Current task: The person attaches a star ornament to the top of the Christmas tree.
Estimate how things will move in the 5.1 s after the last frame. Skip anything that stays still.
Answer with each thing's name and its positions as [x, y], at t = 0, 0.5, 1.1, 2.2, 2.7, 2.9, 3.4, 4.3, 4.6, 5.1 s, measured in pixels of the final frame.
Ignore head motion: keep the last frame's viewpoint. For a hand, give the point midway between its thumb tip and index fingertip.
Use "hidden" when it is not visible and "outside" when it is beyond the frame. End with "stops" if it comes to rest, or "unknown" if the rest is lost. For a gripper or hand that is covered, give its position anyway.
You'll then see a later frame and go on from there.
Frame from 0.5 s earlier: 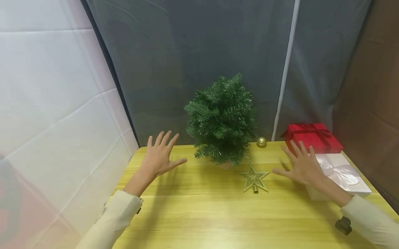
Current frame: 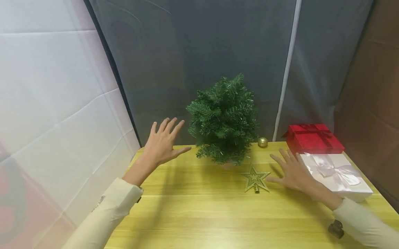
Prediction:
gold star tree topper: [255, 178] [255, 178] [254, 178] [258, 176] [263, 168] [268, 162] [279, 146] [286, 118] [283, 107] [275, 92]
left hand: [179, 135] [180, 120] [184, 103] [202, 102] [202, 104] stops
right hand: [260, 166] [254, 172] [252, 178] [257, 172] [264, 164] [269, 158] [280, 145] [287, 116] [284, 106] [277, 91]

